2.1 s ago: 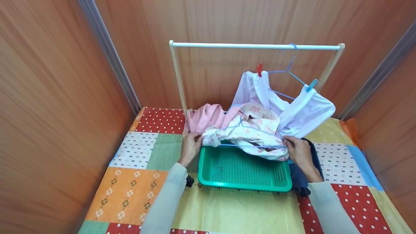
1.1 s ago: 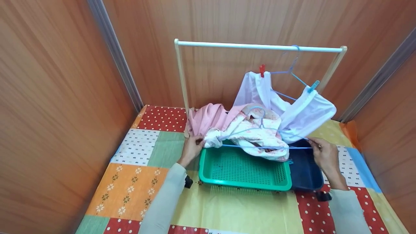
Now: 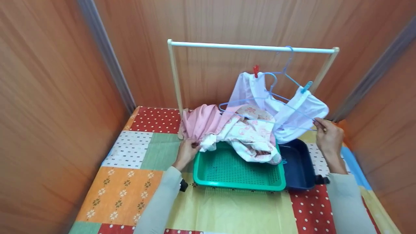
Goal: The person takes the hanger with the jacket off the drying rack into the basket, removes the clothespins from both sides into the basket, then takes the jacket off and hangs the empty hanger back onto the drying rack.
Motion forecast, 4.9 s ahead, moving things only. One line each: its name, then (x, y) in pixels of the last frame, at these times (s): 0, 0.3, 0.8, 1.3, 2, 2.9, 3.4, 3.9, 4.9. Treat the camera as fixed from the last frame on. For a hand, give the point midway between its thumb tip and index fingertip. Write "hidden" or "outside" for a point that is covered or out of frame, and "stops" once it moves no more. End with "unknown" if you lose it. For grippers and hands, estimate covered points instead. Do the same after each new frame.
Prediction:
blue wire hanger: (268, 105) (266, 96) (251, 84) (238, 78) (221, 72) (212, 77) (205, 77) stops
right hand: (315, 120) (312, 108) (295, 98) (280, 92) (260, 83) (248, 91) (260, 109) (267, 136) (271, 146)

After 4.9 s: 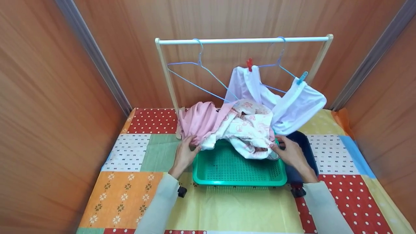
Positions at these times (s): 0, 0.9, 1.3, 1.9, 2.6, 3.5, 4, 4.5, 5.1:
pink jacket with floral lining: (228, 127) (228, 129) (229, 131) (228, 132) (228, 131) (228, 131) (229, 132) (227, 136) (227, 139)
left hand: (196, 141) (211, 150) (214, 159) (194, 133) (194, 122) (195, 128) (194, 124) (206, 136) (210, 148)
right hand: (270, 141) (251, 155) (248, 160) (261, 137) (266, 115) (263, 118) (260, 120) (255, 143) (254, 156)

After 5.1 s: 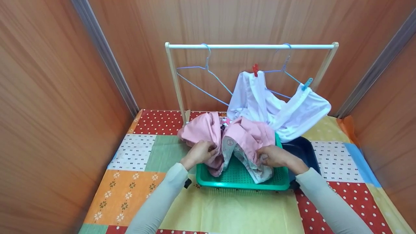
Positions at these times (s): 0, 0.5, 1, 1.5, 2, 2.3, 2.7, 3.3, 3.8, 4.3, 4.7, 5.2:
left hand: (214, 151) (197, 131) (195, 125) (193, 127) (193, 126) (198, 125) (214, 136) (222, 153) (196, 131) (185, 132) (188, 135) (188, 140)
right hand: (257, 160) (261, 138) (254, 127) (249, 127) (249, 128) (248, 132) (245, 148) (240, 158) (254, 141) (265, 128) stops

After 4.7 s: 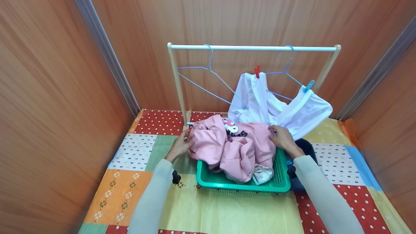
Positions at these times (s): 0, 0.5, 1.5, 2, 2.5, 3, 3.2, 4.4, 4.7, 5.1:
left hand: (189, 135) (188, 140) (227, 155) (224, 167) (224, 172) (212, 144) (207, 136) (196, 130) (197, 126) (206, 124)
right hand: (266, 132) (267, 132) (258, 134) (251, 142) (250, 151) (251, 142) (252, 137) (247, 129) stops

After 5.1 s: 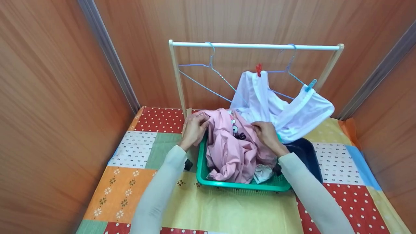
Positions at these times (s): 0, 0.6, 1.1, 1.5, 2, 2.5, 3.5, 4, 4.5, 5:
pink jacket with floral lining: (234, 147) (231, 147) (232, 148) (231, 149) (231, 149) (230, 149) (234, 152) (234, 154) stops
left hand: (207, 122) (228, 152) (229, 156) (210, 137) (204, 135) (202, 135) (220, 150) (224, 166) (222, 168) (216, 173)
right hand: (248, 126) (240, 151) (240, 149) (244, 139) (228, 127) (220, 121) (236, 137) (236, 153) (236, 163) (236, 166)

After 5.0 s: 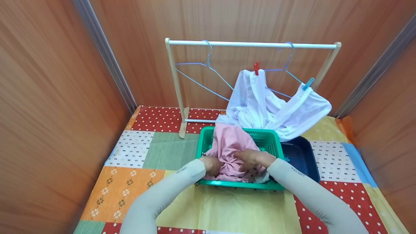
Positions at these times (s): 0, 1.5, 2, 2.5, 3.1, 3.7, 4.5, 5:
left hand: (214, 172) (225, 124) (227, 128) (230, 145) (228, 166) (227, 168) (220, 138) (200, 142)
right hand: (234, 165) (238, 126) (234, 130) (234, 144) (232, 160) (232, 161) (243, 139) (256, 125)

